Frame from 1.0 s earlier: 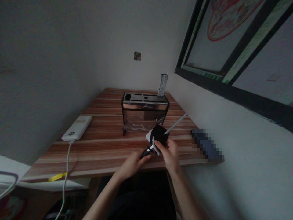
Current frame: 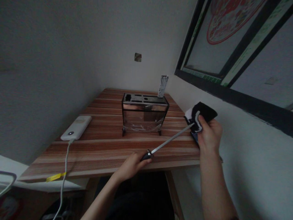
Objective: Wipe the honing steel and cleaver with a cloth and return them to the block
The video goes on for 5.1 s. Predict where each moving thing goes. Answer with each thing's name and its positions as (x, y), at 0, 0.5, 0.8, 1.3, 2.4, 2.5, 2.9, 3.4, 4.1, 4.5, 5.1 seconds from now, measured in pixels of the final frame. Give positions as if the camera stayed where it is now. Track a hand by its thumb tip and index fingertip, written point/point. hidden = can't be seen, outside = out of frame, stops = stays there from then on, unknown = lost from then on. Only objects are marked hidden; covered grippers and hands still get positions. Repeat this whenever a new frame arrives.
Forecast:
honing steel with black handle: (165, 144) (160, 138) (154, 136) (155, 135) (160, 139) (159, 138) (159, 139) (160, 138) (162, 141) stops
black cloth with white trim: (201, 116) (194, 127) (169, 139) (160, 147) (152, 142) (151, 142) (151, 142) (154, 141) (172, 131) (188, 122) (186, 124)
left hand: (150, 159)/(151, 159) (148, 157)/(147, 159) (146, 154)/(147, 155) (145, 152)/(143, 157) (149, 158)/(149, 159) stops
right hand: (199, 115)/(201, 113) (199, 126)/(196, 122) (173, 139)/(171, 137) (164, 147)/(162, 145) (149, 149)/(149, 145) (149, 148)/(149, 144) (148, 148)/(149, 142) (150, 146)/(151, 143) (171, 132)/(171, 131) (189, 121)/(189, 119) (186, 124)/(186, 121)

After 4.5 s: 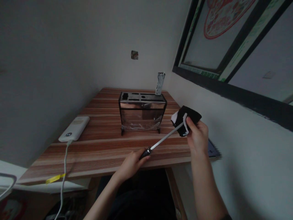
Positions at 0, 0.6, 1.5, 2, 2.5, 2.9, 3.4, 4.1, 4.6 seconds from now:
honing steel with black handle: (162, 140) (162, 140) (160, 136) (163, 136) (162, 140) (164, 141) (163, 142) (163, 132) (161, 137)
black cloth with white trim: (186, 119) (184, 121) (153, 140) (157, 138) (175, 127) (189, 121) (190, 122) (157, 135) (153, 140)
right hand: (187, 118)/(187, 116) (185, 121)/(184, 118) (148, 145)/(150, 140) (154, 142)/(155, 139) (173, 128)/(173, 127) (190, 120)/(190, 117) (192, 120)/(191, 118) (154, 140)/(154, 138) (149, 145)/(151, 139)

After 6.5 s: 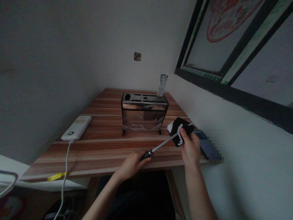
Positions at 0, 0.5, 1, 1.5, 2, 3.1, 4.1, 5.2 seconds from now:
black cloth with white trim: (180, 130) (155, 142) (156, 142) (165, 137) (188, 126) (159, 140) (168, 137) (172, 133)
right hand: (181, 129)/(181, 127) (153, 147)/(156, 139) (151, 148)/(154, 142) (161, 141)/(162, 138) (186, 128)/(188, 123) (155, 146)/(157, 140) (165, 140)/(166, 137) (170, 135)/(170, 133)

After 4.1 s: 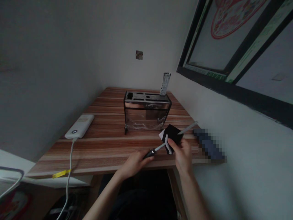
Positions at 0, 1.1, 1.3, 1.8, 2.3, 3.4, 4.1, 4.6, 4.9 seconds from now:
honing steel with black handle: (166, 144) (165, 141) (167, 138) (167, 140) (167, 141) (166, 141) (167, 139) (167, 138) (165, 142)
black cloth with white trim: (171, 136) (175, 132) (163, 138) (160, 142) (167, 138) (182, 128) (159, 142) (164, 138) (172, 133)
right hand: (168, 139)/(169, 136) (173, 134)/(173, 132) (158, 143)/(160, 139) (154, 146)/(157, 140) (162, 141)/(164, 137) (182, 128)/(181, 127) (154, 146)/(157, 139) (159, 142)/(161, 137) (168, 136)/(169, 132)

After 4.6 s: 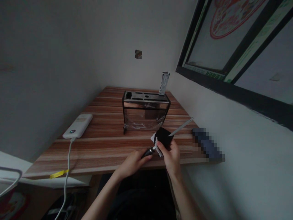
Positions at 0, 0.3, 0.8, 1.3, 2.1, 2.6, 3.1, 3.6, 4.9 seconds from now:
black cloth with white trim: (163, 138) (171, 133) (190, 125) (186, 128) (159, 143) (167, 139) (185, 131) (194, 126) (160, 143)
right hand: (158, 142)/(160, 137) (167, 136)/(168, 132) (190, 124)/(189, 120) (186, 127)/(185, 125) (154, 147)/(156, 142) (163, 142)/(164, 138) (184, 132)/(185, 128) (196, 125)/(195, 122) (157, 146)/(158, 141)

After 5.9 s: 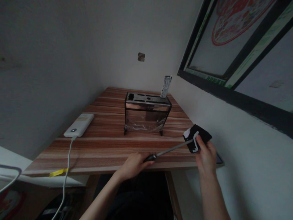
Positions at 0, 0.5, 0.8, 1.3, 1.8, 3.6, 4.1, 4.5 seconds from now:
honing steel with black handle: (170, 150) (167, 145) (165, 147) (153, 137) (138, 91) hidden (150, 57) hidden
black cloth with white trim: (197, 136) (217, 139) (182, 143) (174, 146) (165, 145) (167, 147) stops
left hand: (152, 162)/(151, 161) (150, 160)/(151, 158) (151, 160)/(151, 160) (141, 157)/(138, 155) (119, 111)/(117, 112) unknown
right hand: (197, 136)/(197, 131) (218, 135)/(219, 132) (185, 142)/(185, 138) (176, 144)/(180, 138) (169, 142)/(170, 137) (179, 142)/(172, 139) stops

